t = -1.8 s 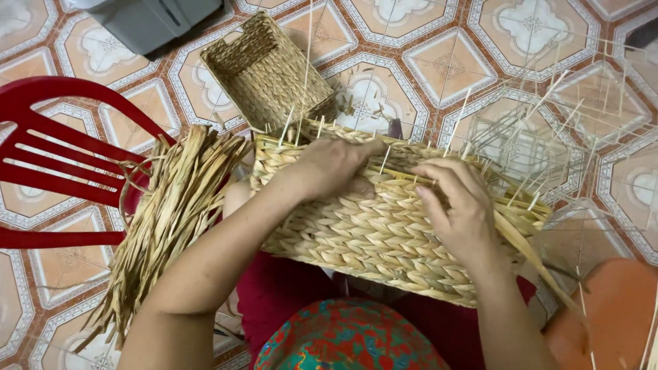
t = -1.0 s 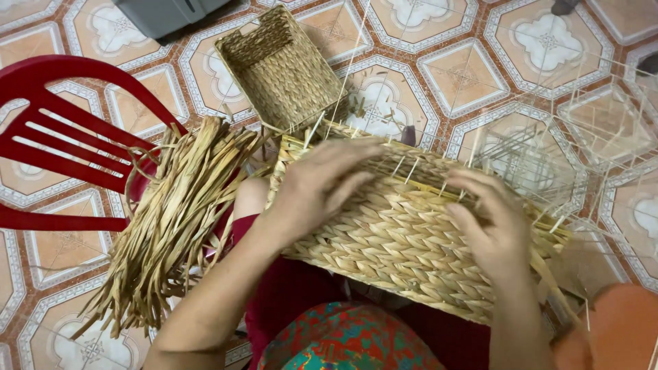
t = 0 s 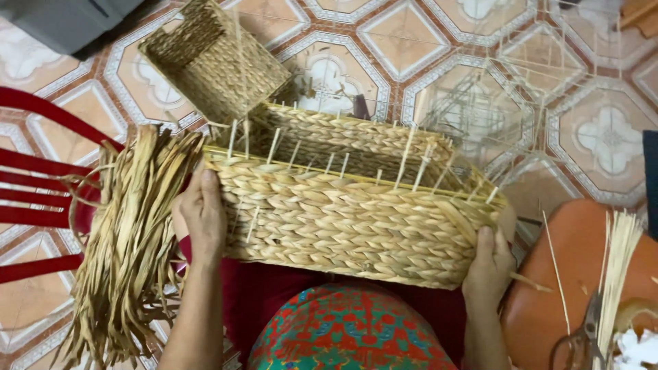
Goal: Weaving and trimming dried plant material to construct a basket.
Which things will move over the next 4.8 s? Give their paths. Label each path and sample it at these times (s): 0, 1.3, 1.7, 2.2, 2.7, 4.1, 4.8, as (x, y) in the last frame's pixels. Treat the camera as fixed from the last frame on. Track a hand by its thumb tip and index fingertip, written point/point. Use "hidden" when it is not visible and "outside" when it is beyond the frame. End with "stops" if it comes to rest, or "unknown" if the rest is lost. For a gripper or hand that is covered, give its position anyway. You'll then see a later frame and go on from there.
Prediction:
large unfinished woven basket: (350, 206) (329, 206) (326, 205) (334, 205) (320, 206) (332, 204) (330, 201)
flat dried weaving strand: (468, 232) (546, 203) (542, 215) (466, 216) (485, 223) (483, 247) (546, 234)
left hand: (211, 181)/(211, 161) (427, 200)/(419, 197) (430, 186)/(434, 186) (448, 199)/(456, 196) (442, 193)/(447, 199) (440, 199)/(443, 187) (459, 204)/(456, 203)
right hand: (492, 231)/(485, 218) (436, 191)/(437, 176) (455, 220)/(456, 215) (471, 228)/(479, 225) (503, 220)/(503, 209) (501, 222)/(500, 215) (593, 235)/(587, 230)

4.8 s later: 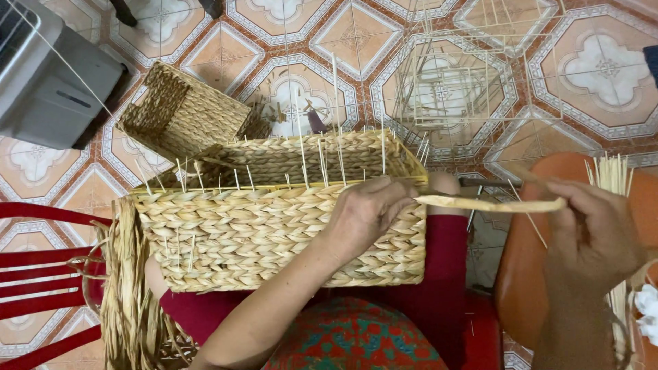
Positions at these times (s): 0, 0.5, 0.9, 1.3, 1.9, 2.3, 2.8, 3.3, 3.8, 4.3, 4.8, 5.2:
flat dried weaving strand: (509, 207) (489, 233) (488, 233) (490, 231) (470, 237) (456, 240) (460, 242) (476, 240) (476, 242) (475, 245) (485, 230) (480, 242)
left hand: (412, 194)/(410, 193) (408, 209)/(406, 203) (406, 211)/(405, 204) (407, 213)/(406, 204) (405, 215)/(407, 204) (405, 215)/(405, 203) (403, 212)/(404, 199) (399, 209)/(401, 202) (387, 208)/(394, 206) (395, 216)/(395, 209) (391, 216)/(394, 209) (400, 222)/(397, 215)
right hand: (564, 197)/(557, 192) (494, 214)/(489, 208) (486, 218)/(484, 209) (448, 202)/(452, 190) (428, 188)/(427, 183) (416, 192)/(419, 183) (423, 188)/(424, 171) (426, 186)/(424, 178) (424, 186)/(418, 174) (425, 182)/(414, 183) (422, 189)/(416, 183) (424, 188)/(416, 186)

